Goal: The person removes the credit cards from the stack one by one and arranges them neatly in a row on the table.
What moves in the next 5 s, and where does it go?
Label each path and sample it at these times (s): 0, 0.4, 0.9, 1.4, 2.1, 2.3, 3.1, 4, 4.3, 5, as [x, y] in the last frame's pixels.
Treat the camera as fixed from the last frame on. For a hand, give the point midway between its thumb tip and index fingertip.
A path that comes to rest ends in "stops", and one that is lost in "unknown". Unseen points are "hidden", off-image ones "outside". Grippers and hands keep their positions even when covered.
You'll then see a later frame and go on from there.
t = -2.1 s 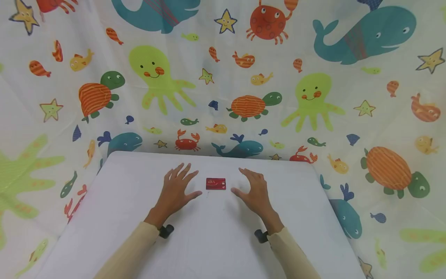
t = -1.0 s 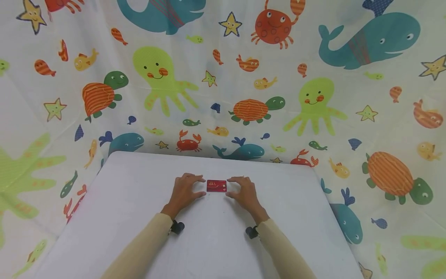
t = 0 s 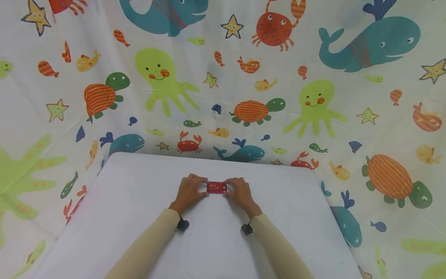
red VIP card: [217, 188] [217, 187] [217, 187] [217, 186] [216, 187] [215, 187] [208, 188] [202, 191] [198, 193] [192, 196]
left hand: [205, 188] [205, 188] [205, 188] [205, 188] [204, 189] [203, 189] [196, 189] [189, 193] [186, 194] [179, 198]
right hand: [220, 188] [219, 188] [219, 188] [219, 188] [219, 188] [217, 188] [211, 188] [206, 192] [203, 193] [195, 196]

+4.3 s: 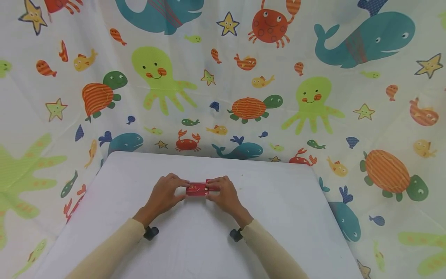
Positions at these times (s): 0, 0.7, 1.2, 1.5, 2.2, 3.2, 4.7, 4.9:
red VIP card: [197, 189] [190, 192] [186, 194] [184, 196] [177, 198] [164, 202] [151, 210] [150, 211]
left hand: [184, 191] [177, 194] [173, 197] [170, 198] [163, 200] [149, 205] [136, 213] [135, 214]
right hand: [201, 189] [194, 192] [190, 195] [188, 197] [181, 198] [168, 202] [154, 211] [153, 212]

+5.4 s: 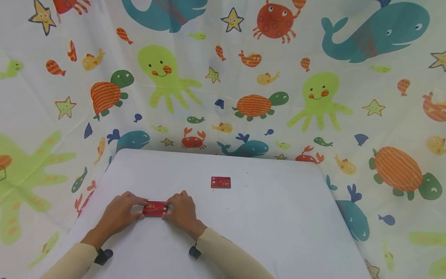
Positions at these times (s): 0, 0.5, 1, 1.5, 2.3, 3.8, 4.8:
left hand: [141, 211] [142, 212] [141, 212] [143, 210] [154, 202] [176, 194] [191, 190]
right hand: [158, 211] [158, 211] [158, 211] [161, 208] [176, 200] [197, 194] [209, 188]

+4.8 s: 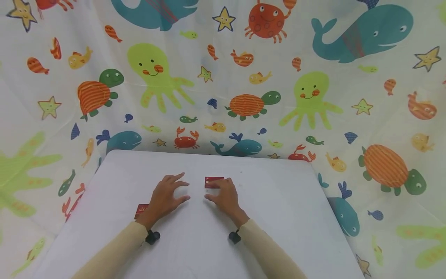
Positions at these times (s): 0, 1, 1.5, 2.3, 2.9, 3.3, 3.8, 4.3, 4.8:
red VIP card: [215, 182] [215, 182] [214, 182] [215, 182] [214, 179] [213, 181] [209, 185] [201, 190] [191, 197]
left hand: [184, 191] [197, 185] [202, 182] [203, 182] [203, 181] [201, 183] [196, 187] [189, 192] [178, 200]
right hand: [203, 189] [215, 183] [217, 182] [216, 182] [217, 181] [215, 182] [212, 186] [205, 191] [195, 198]

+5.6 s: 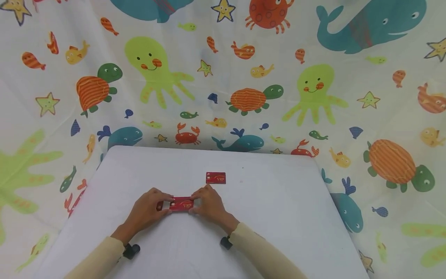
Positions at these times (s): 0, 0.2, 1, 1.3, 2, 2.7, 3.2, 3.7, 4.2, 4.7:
left hand: [168, 206] [166, 208] [169, 202] [176, 197] [191, 188] [200, 180] [204, 179] stops
right hand: [184, 205] [182, 206] [188, 202] [193, 199] [208, 189] [217, 179] stops

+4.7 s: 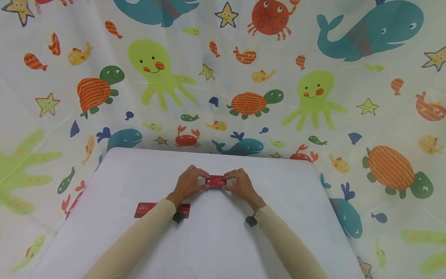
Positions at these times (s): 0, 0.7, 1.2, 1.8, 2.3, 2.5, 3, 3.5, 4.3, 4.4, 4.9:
red VIP card: [216, 181] [214, 189] [211, 197] [208, 207] [206, 211] stops
left hand: [205, 182] [201, 189] [199, 199] [195, 209] [193, 212] [193, 211] [194, 210] [198, 195] [206, 182] stops
right hand: [218, 182] [217, 189] [214, 199] [211, 208] [208, 212] [208, 212] [209, 209] [215, 194] [218, 182] stops

